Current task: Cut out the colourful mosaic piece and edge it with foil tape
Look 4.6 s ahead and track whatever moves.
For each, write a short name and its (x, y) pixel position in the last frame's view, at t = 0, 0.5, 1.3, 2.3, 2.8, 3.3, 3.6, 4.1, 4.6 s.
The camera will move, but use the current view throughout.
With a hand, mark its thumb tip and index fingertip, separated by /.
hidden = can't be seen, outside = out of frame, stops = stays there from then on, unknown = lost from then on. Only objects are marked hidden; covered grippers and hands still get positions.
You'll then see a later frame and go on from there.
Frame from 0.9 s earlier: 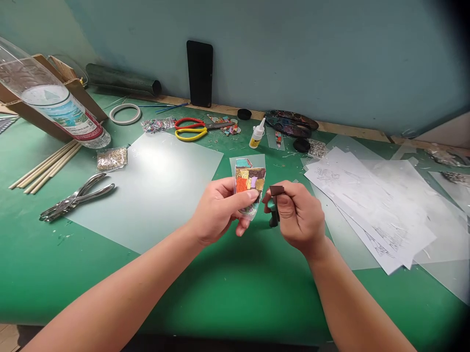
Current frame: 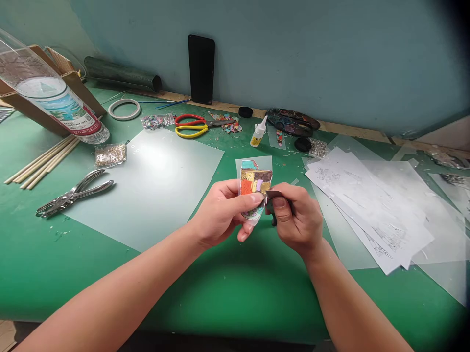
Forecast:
colourful mosaic piece on clear plastic: (255, 186) (257, 189) (259, 191) (261, 196) (254, 185) (257, 185) (255, 184) stops
black and teal utility knife: (272, 208) (272, 211) (274, 214) (278, 218) (285, 216) (287, 215) stops
left hand: (273, 196)/(261, 204) (274, 199)/(261, 206) (270, 204)/(259, 210) (269, 207)/(260, 212) (264, 195)/(253, 205) stops
right hand: (275, 199)/(268, 198) (275, 202)/(267, 202) (273, 204)/(267, 209) (272, 206)/(274, 220) (274, 205)/(272, 203) (268, 201)/(267, 207) stops

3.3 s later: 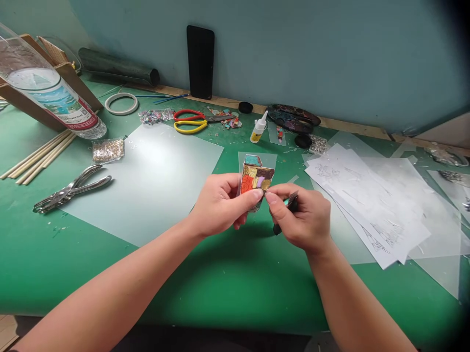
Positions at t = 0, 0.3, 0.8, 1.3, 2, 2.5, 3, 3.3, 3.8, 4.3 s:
colourful mosaic piece on clear plastic: (256, 180) (255, 180) (254, 179) (252, 180) (244, 172) (245, 172) (251, 177) (253, 178) stops
black and teal utility knife: (287, 210) (286, 209) (287, 208) (287, 207) (294, 190) (292, 195) (269, 195) (268, 198) (271, 203) (271, 203)
left hand: (268, 192)/(250, 204) (268, 192)/(250, 204) (265, 190)/(254, 200) (268, 190)/(251, 201) (259, 181)/(249, 189) (260, 180)/(252, 190) (264, 186)/(261, 191) (265, 189)/(260, 194) (266, 192)/(261, 196) (268, 193)/(260, 196)
right hand: (268, 196)/(267, 202) (268, 195)/(267, 203) (267, 194)/(267, 201) (268, 194)/(267, 201) (276, 182)/(281, 194) (281, 187)/(269, 174) (267, 201)/(253, 193) (265, 206)/(257, 208) (265, 206)/(259, 212) (265, 206)/(253, 207)

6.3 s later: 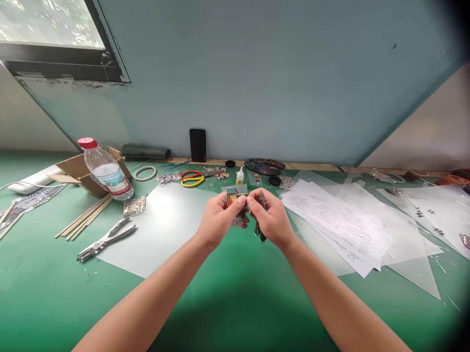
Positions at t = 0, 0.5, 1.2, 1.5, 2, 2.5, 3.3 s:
colourful mosaic piece on clear plastic: (237, 203) (211, 154) (213, 157) stops
black and teal utility knife: (261, 215) (238, 160) (237, 168) (240, 167) (237, 164) stops
left hand: (249, 195)/(245, 203) (224, 147)/(225, 152) (223, 150)/(222, 159) (231, 154)/(230, 166) (226, 152)/(224, 163) stops
right hand: (247, 196)/(249, 205) (229, 151)/(226, 140) (239, 149)/(237, 159) (230, 153)/(232, 167) (227, 161)/(230, 176) (224, 162)/(230, 179) (226, 166)/(231, 180)

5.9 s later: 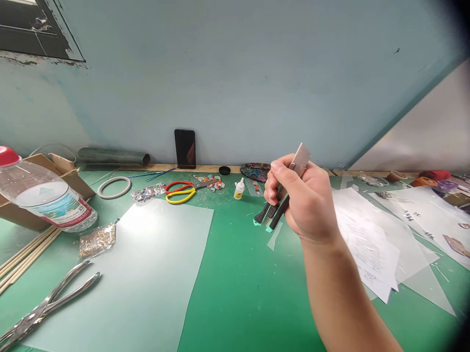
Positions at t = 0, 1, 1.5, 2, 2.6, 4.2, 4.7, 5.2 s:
colourful mosaic piece on clear plastic: hidden hidden hidden hidden (231, 194) (220, 184) (214, 179) (220, 169)
black and teal utility knife: (282, 192) (288, 199) (288, 196) (290, 200) (279, 205) hidden hidden (279, 199)
right hand: (272, 162)/(275, 176) (273, 163)/(282, 177) (274, 163)/(281, 176) (278, 162)/(271, 175) (256, 178)/(254, 197) unknown

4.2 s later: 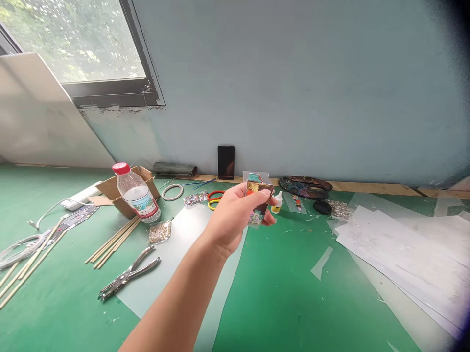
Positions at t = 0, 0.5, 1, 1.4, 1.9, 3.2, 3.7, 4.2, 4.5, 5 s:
colourful mosaic piece on clear plastic: (257, 195) (251, 190) (257, 181) (270, 192) (263, 209) (323, 224) (276, 270) (274, 276) (272, 278) (286, 273)
black and teal utility knife: hidden hidden (321, 214) (312, 216) (310, 214) (254, 233) (250, 244) (246, 244) (245, 242) (263, 261)
left hand: (270, 191)/(269, 195) (261, 185)/(262, 184) (258, 176)/(248, 179) (278, 194)/(266, 186) (268, 184)/(285, 208) (277, 256)/(265, 246) (274, 254)/(268, 266) (269, 252)/(262, 263) (270, 254)/(262, 260) (288, 280)/(282, 279)

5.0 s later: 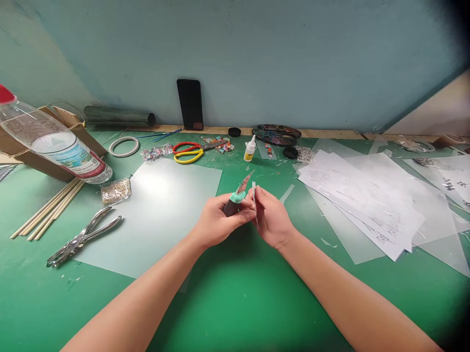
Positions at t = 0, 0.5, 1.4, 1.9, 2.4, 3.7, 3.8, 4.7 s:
colourful mosaic piece on clear plastic: (256, 206) (261, 203) (246, 212) (257, 213) (257, 215) (254, 224) (257, 221) (259, 223)
black and teal utility knife: (235, 200) (226, 189) (222, 199) (228, 202) (232, 205) (217, 192) (224, 202) (234, 210)
left hand: (257, 211)/(252, 212) (237, 191)/(240, 195) (239, 197)/(232, 204) (238, 208)/(241, 196) (242, 211)/(243, 200) (223, 192)/(215, 206) (229, 203)/(222, 212) (240, 210)/(228, 220)
right hand: (254, 183)/(253, 199) (256, 181)/(255, 196) (248, 190)/(247, 198) (252, 188)/(251, 196) (252, 189)/(251, 202) (242, 201)/(244, 217) (249, 195)/(248, 209) (251, 196)/(250, 211)

